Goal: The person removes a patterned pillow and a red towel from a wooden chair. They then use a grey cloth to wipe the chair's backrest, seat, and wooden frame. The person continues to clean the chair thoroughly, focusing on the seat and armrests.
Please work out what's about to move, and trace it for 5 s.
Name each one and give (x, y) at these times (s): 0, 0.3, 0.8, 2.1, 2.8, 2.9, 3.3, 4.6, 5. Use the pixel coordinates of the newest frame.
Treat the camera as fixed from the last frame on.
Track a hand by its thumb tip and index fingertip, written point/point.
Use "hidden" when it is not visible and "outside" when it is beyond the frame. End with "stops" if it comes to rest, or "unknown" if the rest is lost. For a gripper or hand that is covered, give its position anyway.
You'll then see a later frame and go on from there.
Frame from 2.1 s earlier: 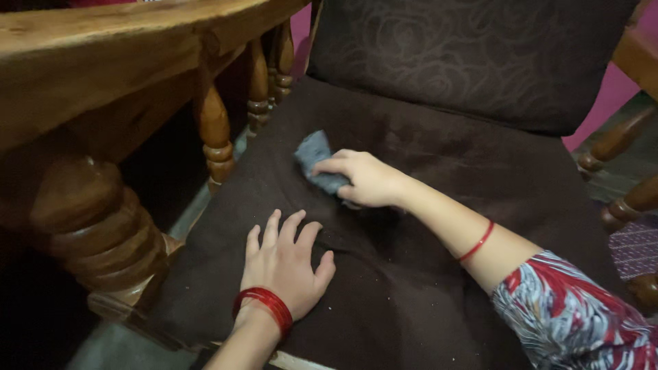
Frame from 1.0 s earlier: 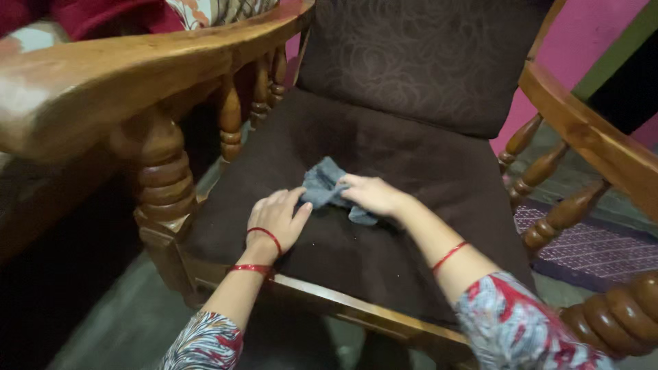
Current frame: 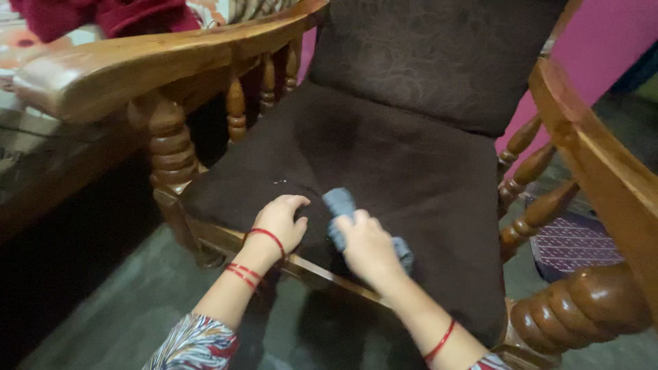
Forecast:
grey cloth: (347, 220) (417, 206) (378, 216) (347, 212) (319, 147) (310, 156) (263, 160) (243, 211) (253, 167)
left hand: (305, 219)/(306, 202) (310, 221)/(313, 204) (330, 223)/(336, 208) (308, 185)/(315, 171) (251, 154)/(257, 141) (249, 152)/(254, 139) (234, 143)/(240, 130) (219, 139)/(232, 131) (227, 140)/(235, 125)
right hand: (350, 238)/(341, 225) (418, 227)/(412, 210) (387, 249)/(383, 226) (342, 239)/(351, 222) (327, 166)/(324, 144) (323, 167)/(317, 147) (287, 168)/(268, 149) (267, 196)/(239, 205) (248, 193)/(239, 158)

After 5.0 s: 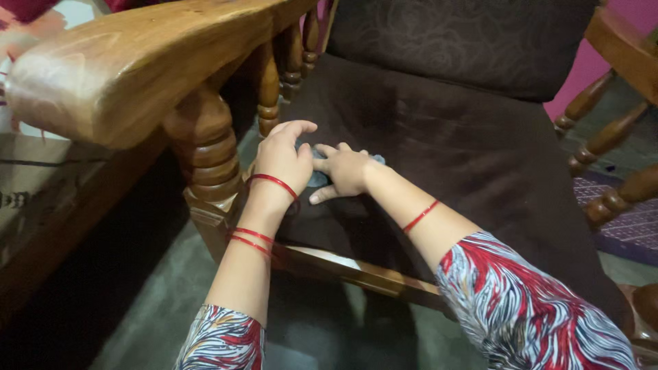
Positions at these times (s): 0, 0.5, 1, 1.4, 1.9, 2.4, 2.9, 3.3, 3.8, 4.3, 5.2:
grey cloth: (320, 171) (354, 236) (404, 192) (445, 241) (440, 263) (506, 240) (534, 195) (464, 218) (430, 240) (414, 174) (371, 256)
left hand: (304, 146)/(310, 128) (338, 156)/(342, 135) (385, 175)/(390, 155) (426, 201)/(435, 186) (434, 206)/(444, 192) (426, 208)/(435, 196) (418, 205)/(426, 194) (410, 203)/(419, 193) (398, 192)/(406, 180) (389, 182)/(396, 166) (354, 179)/(362, 163)
right hand: (318, 201)/(302, 162) (388, 253)/(356, 247) (423, 214)/(407, 197) (489, 271)/(452, 246) (468, 301)/(447, 264) (505, 272)/(501, 255) (559, 222)/(540, 197) (487, 254)/(467, 228) (459, 275)/(439, 250) (430, 198)/(415, 181) (419, 267)/(378, 264)

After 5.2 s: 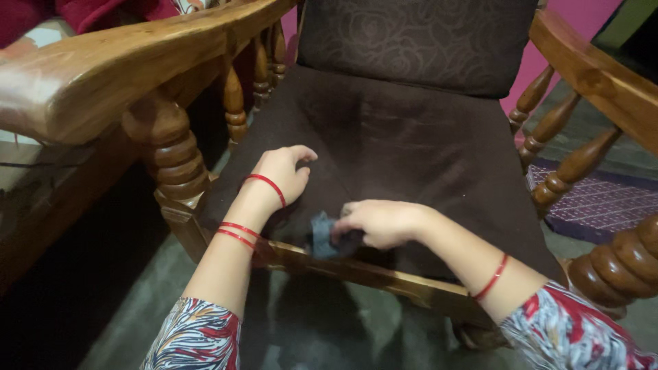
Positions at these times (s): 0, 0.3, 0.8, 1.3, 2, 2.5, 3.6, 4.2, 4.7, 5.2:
grey cloth: (327, 235) (306, 179) (261, 164) (308, 195) (354, 220) (454, 211) (424, 191) (442, 189) (430, 208) (337, 220)
left hand: (305, 170)/(312, 156) (277, 174)/(283, 160) (248, 168)/(249, 146) (249, 163)/(251, 143) (330, 173)/(338, 158) (366, 192)/(374, 177) (377, 197)/(385, 182) (374, 200)/(382, 186) (368, 201)/(376, 188) (299, 212)/(305, 190)
right hand: (370, 240)/(334, 242) (332, 196)/(308, 180) (279, 179)/(259, 156) (256, 223)/(246, 219) (382, 245)/(366, 234) (474, 234)/(462, 214) (448, 222)/(434, 197) (451, 216)/(443, 198) (442, 238)/(438, 212) (356, 249)/(351, 226)

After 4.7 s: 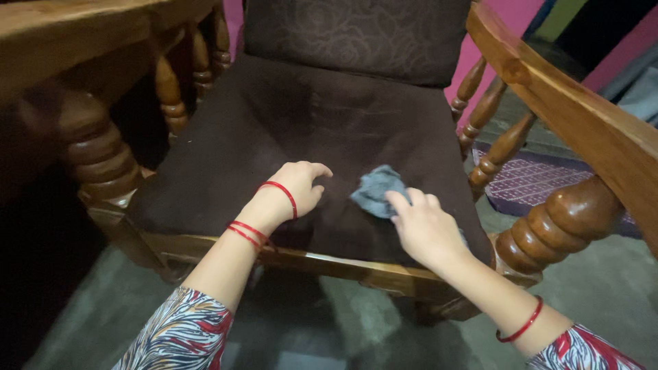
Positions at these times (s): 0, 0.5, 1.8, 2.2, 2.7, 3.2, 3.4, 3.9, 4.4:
grey cloth: (380, 192) (287, 209) (163, 159) (170, 164) (145, 232) (176, 212) (262, 243) (280, 180) (248, 250)
left hand: (320, 188)/(328, 174) (250, 203)/(257, 180) (190, 249)/(156, 215) (177, 242)/(141, 213) (139, 240)/(98, 214) (159, 238)/(134, 211) (165, 229)/(140, 208) (207, 225)/(197, 205) (213, 222)/(207, 204)
right hand: (392, 221)/(388, 196) (308, 236)/(302, 214) (189, 181)/(174, 159) (174, 187)/(169, 166) (170, 249)/(151, 238) (210, 230)/(183, 224) (217, 284)/(191, 283) (300, 199)/(281, 190) (286, 268)/(261, 263)

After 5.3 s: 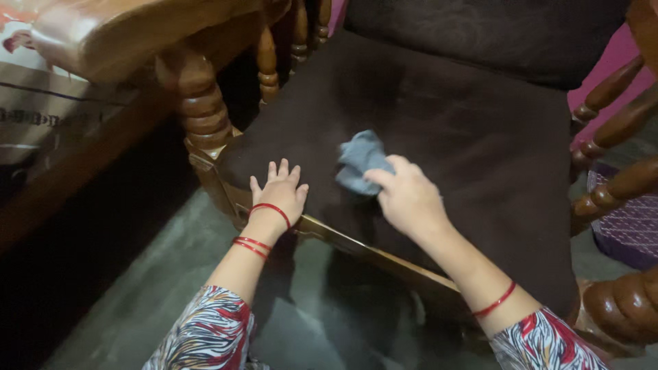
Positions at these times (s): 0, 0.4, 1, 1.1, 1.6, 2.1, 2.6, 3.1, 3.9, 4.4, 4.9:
grey cloth: (364, 164) (345, 199) (373, 149) (337, 173) (338, 129) (251, 149) (206, 199) (159, 165) (276, 156) (372, 171) (395, 167)
left hand: (304, 187)/(296, 166) (302, 194)/(303, 163) (304, 194)/(303, 165) (298, 200)/(300, 177) (307, 193)/(307, 164) (236, 208)/(249, 202) (188, 184)/(193, 168) (149, 172)/(128, 155) (239, 173)/(225, 146) (300, 176)/(295, 147) (336, 187)/(338, 152)
right hand: (384, 191)/(368, 177) (357, 225)/(344, 220) (366, 182)/(364, 174) (346, 199)/(338, 189) (345, 157)/(335, 141) (280, 179)/(264, 163) (236, 226)/(213, 214) (189, 195)/(168, 181) (295, 189)/(280, 172) (405, 194)/(404, 174) (396, 196)/(398, 176)

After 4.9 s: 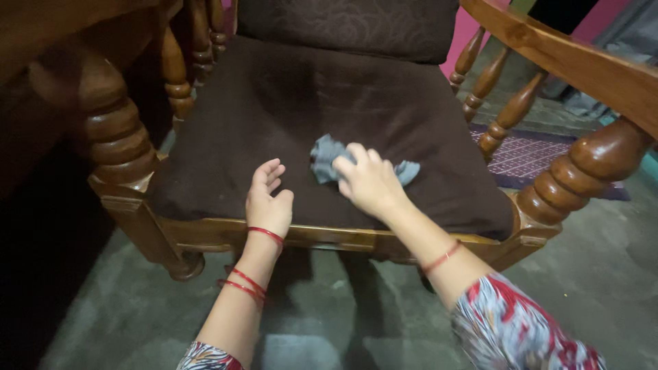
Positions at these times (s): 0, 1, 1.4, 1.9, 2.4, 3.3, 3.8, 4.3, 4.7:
grey cloth: (333, 160) (327, 220) (408, 170) (327, 175) (249, 202) (174, 135) (166, 172) (66, 177) (81, 203)
left hand: (286, 194)/(277, 163) (290, 196)/(283, 165) (289, 193)/(281, 162) (249, 170)/(252, 161) (212, 184)/(210, 171) (162, 201)/(139, 187) (139, 198)/(119, 188) (43, 219)/(20, 212) (40, 220)/(4, 208)
right hand: (341, 184)/(338, 167) (353, 253)/(335, 230) (412, 201)/(410, 182) (341, 209)/(334, 187) (279, 231)/(261, 212) (210, 165)/(184, 144) (208, 200)/(167, 192) (120, 205)/(101, 195) (119, 238)/(85, 227)

